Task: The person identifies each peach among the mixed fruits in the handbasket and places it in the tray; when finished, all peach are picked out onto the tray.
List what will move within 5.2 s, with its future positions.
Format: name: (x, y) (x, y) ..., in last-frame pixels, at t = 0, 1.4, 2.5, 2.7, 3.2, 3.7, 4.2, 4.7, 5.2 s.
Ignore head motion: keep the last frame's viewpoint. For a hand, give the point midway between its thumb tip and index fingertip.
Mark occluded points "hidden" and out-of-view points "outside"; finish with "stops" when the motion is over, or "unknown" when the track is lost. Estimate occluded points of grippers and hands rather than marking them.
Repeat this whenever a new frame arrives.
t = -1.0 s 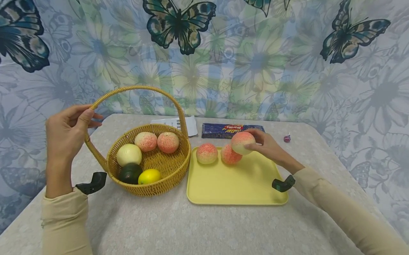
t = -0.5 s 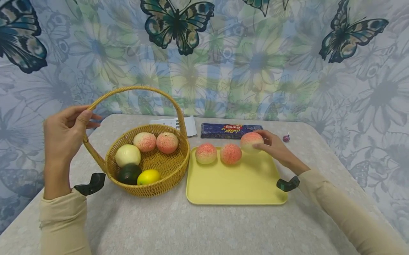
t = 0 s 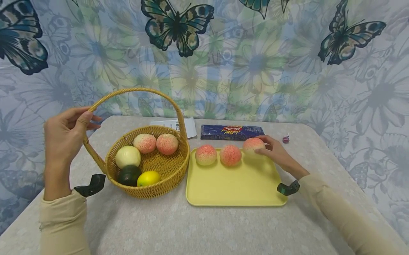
pink and cream peach: (254, 148) (257, 157) stops
right hand: (249, 143) (250, 151) (251, 149) (253, 144) (242, 134) (206, 140) (176, 143) (155, 140) (145, 135)

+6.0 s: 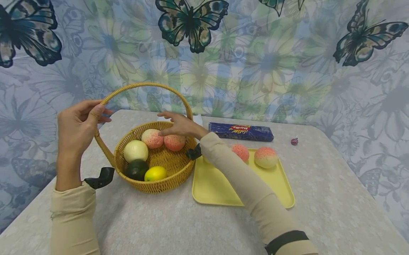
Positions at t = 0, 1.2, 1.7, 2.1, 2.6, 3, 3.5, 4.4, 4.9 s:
reddish pink peach: (174, 142) (174, 145) (174, 147) (172, 148) (169, 148) (167, 146) (168, 146) (171, 148) (174, 148)
right hand: (153, 124) (163, 144) (163, 146) (161, 148) (159, 147) (159, 145) (161, 144) (164, 144) (166, 144)

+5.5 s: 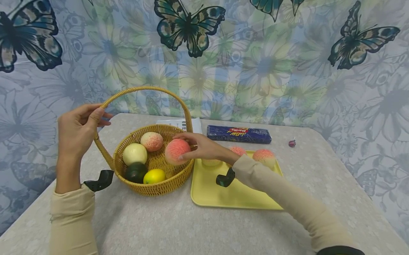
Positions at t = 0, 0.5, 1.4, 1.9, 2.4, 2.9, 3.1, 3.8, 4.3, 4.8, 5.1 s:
reddish pink peach: (178, 152) (185, 151) (198, 154) (205, 158) (210, 169) (212, 175) (212, 177) stops
right hand: (171, 148) (179, 147) (194, 149) (200, 155) (205, 165) (206, 173) stops

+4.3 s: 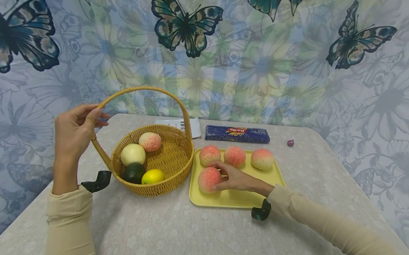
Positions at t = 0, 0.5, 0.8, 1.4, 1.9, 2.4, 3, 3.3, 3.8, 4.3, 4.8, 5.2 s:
right hand: (204, 176) (204, 176) (204, 176) (202, 171) (192, 158) (173, 149) (156, 141) (151, 135) (147, 126) (145, 126) (141, 129) (139, 135)

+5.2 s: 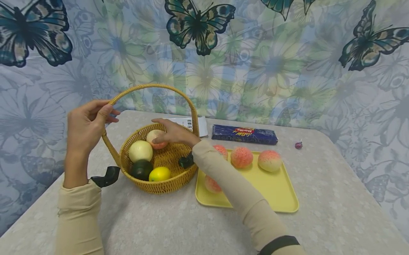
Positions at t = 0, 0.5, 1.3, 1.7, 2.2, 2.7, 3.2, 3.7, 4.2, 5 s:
pale pink-speckled peach: (157, 140) (157, 140) (163, 145) (164, 147) (167, 149) (168, 149) (168, 148) (166, 145) (167, 145) (171, 145)
right hand: (147, 130) (149, 137) (157, 141) (156, 145) (158, 145) (160, 148) (158, 145) (158, 143) (160, 143) (165, 141)

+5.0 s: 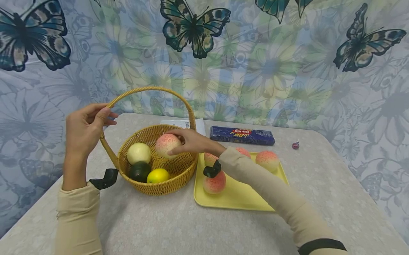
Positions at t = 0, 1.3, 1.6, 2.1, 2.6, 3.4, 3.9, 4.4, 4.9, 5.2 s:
pale pink-speckled peach: (169, 146) (188, 151) (196, 155) (210, 157) (219, 159) (231, 162) (238, 165) (243, 170) (244, 174) (244, 178)
right hand: (162, 143) (183, 148) (191, 151) (205, 154) (214, 156) (225, 160) (233, 162) (237, 167) (239, 171) (239, 175)

